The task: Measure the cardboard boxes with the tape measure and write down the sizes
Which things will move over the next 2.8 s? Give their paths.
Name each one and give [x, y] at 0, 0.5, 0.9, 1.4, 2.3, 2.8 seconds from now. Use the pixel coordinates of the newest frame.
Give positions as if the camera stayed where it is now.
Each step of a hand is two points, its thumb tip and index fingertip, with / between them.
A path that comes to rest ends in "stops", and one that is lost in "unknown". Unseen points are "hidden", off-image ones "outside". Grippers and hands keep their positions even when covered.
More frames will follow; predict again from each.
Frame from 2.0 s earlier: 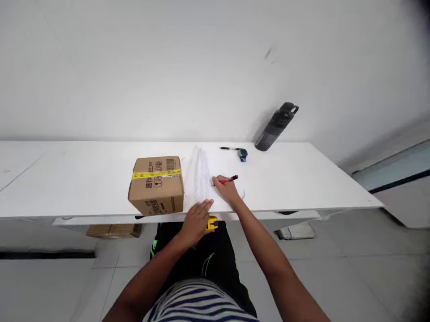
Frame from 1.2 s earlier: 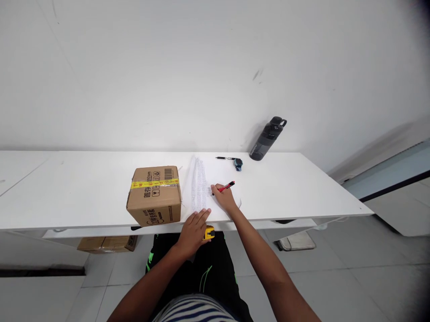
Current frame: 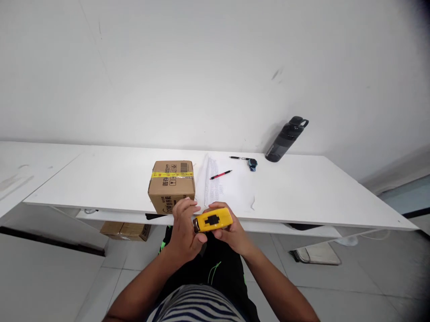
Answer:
cardboard box with yellow tape: [172, 186] [172, 186] [172, 186] [172, 186] [172, 180] [160, 195]
yellow tape measure: [214, 219] [217, 188] [205, 172] [196, 231] [200, 200] [185, 177]
left hand: [205, 244]/[199, 211] [149, 190]/[146, 205] [155, 176]/[148, 187] [161, 149]/[160, 159] [190, 191]/[194, 178] [139, 212]/[135, 193]
right hand: [217, 241]/[211, 208] [212, 197]/[223, 168] [202, 177]/[204, 160] [188, 239]/[188, 217] [192, 207]/[213, 192] [180, 183]/[194, 161]

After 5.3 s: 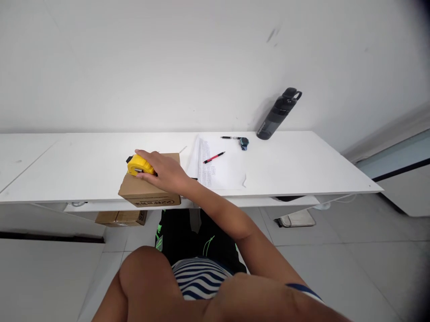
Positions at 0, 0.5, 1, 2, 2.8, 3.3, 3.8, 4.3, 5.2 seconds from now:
yellow tape measure: [139, 165] [138, 158] [154, 129] [202, 192] stops
red pen: [214, 157] [214, 157] [214, 157] [215, 148] [228, 169] stops
right hand: [137, 174]/[133, 153] [135, 167]/[133, 147] [155, 135]/[166, 117] [224, 154]/[220, 152] [219, 159]/[211, 169] [214, 165]/[214, 174] stops

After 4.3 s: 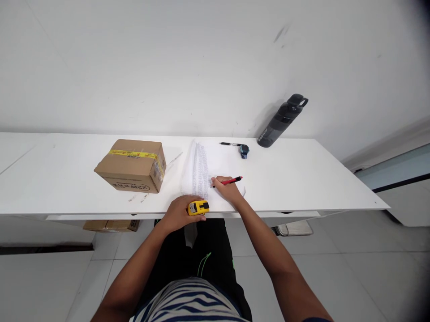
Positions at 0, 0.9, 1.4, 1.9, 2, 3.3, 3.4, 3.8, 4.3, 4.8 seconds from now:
cardboard box with yellow tape: [132, 165] [132, 165] [132, 165] [132, 165] [132, 165] [129, 217] [109, 235] stops
yellow tape measure: [198, 207] [198, 208] [197, 207] [185, 209] [186, 215] [191, 212] [185, 225] [203, 205] [191, 176] [194, 181]
red pen: [228, 182] [229, 181] [217, 175] [211, 172] stops
left hand: [205, 219]/[203, 200] [205, 219]/[203, 200] [205, 219]/[202, 201] [166, 231]/[168, 181] [160, 206]/[147, 164] [151, 211]/[148, 198] [152, 219]/[150, 222] [90, 199]/[72, 222] [125, 183]/[136, 191] [112, 178]/[106, 194]
right hand: [213, 178]/[212, 187] [214, 178]/[214, 187] [221, 173]/[222, 164] [182, 225]/[185, 200] [181, 223]/[185, 199] [183, 225]/[196, 198] [177, 235]/[189, 208] [202, 212]/[220, 183] [194, 185]/[193, 165] [197, 195]/[205, 174]

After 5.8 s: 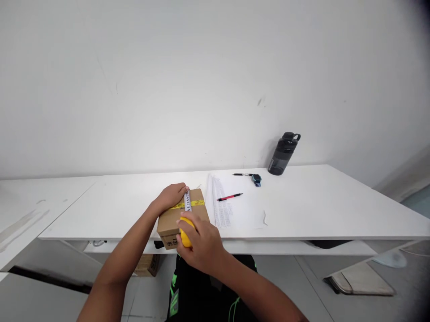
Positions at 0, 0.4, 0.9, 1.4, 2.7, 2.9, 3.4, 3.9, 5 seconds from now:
cardboard box with yellow tape: [181, 216] [181, 216] [181, 217] [174, 212] [174, 214] [175, 214] [179, 213] [181, 218] [180, 213]
yellow tape measure: [186, 232] [190, 240] [199, 231] [209, 197] [187, 194] [196, 191] [210, 185] [165, 197] [174, 196]
left hand: [189, 186]/[186, 195] [189, 188]/[185, 196] [187, 184]/[187, 193] [154, 191]/[162, 194] [161, 211]/[155, 200] [161, 211]/[155, 199] [160, 210]/[158, 198] [163, 210]/[146, 199] [139, 206]/[138, 218]
right hand: [181, 236]/[177, 224] [184, 245]/[181, 234] [194, 233]/[191, 221] [215, 193]/[214, 183] [190, 200]/[178, 189] [199, 197]/[188, 187] [212, 191]/[202, 180] [170, 202]/[153, 191] [178, 202]/[163, 192]

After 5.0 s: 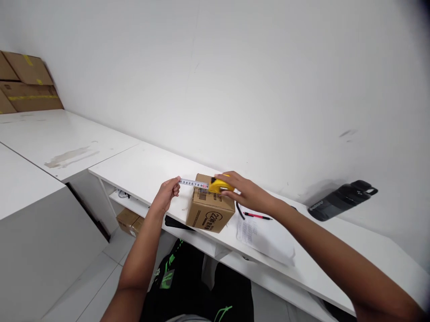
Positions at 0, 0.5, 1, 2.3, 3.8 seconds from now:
yellow tape measure: [221, 186] [248, 192] [247, 193] [241, 187] [218, 182]
left hand: [183, 179]/[177, 189] [204, 180]/[198, 170] [207, 181]/[208, 178] [207, 182]/[207, 178] [207, 182]/[210, 180]
right hand: [225, 193]/[214, 178] [254, 197]/[243, 182] [250, 188]/[244, 184] [245, 177]/[240, 183] [220, 190]/[215, 174]

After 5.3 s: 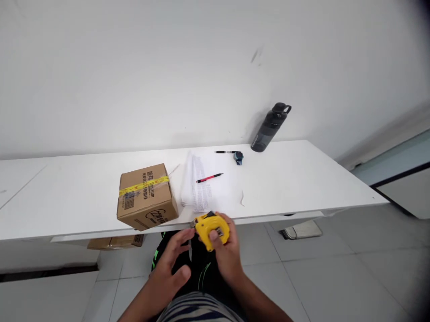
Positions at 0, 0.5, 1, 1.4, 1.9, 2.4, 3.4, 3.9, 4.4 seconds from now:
red pen: [210, 177] [208, 176] [223, 189] [223, 187] stops
left hand: [186, 268]/[188, 233] [218, 240]/[213, 223] [220, 237]/[213, 219] [220, 236]/[213, 220] [220, 236]/[213, 220] [220, 237]/[213, 221] [219, 238]/[213, 220] [219, 237]/[212, 220] [217, 239]/[210, 223]
right hand: [212, 231]/[217, 215] [220, 176]/[215, 171] [212, 180]/[207, 190] [209, 184]/[221, 192] [211, 184]/[221, 192] [210, 185]/[220, 192] [212, 183]/[220, 192] [214, 180]/[218, 190] [214, 180]/[214, 191]

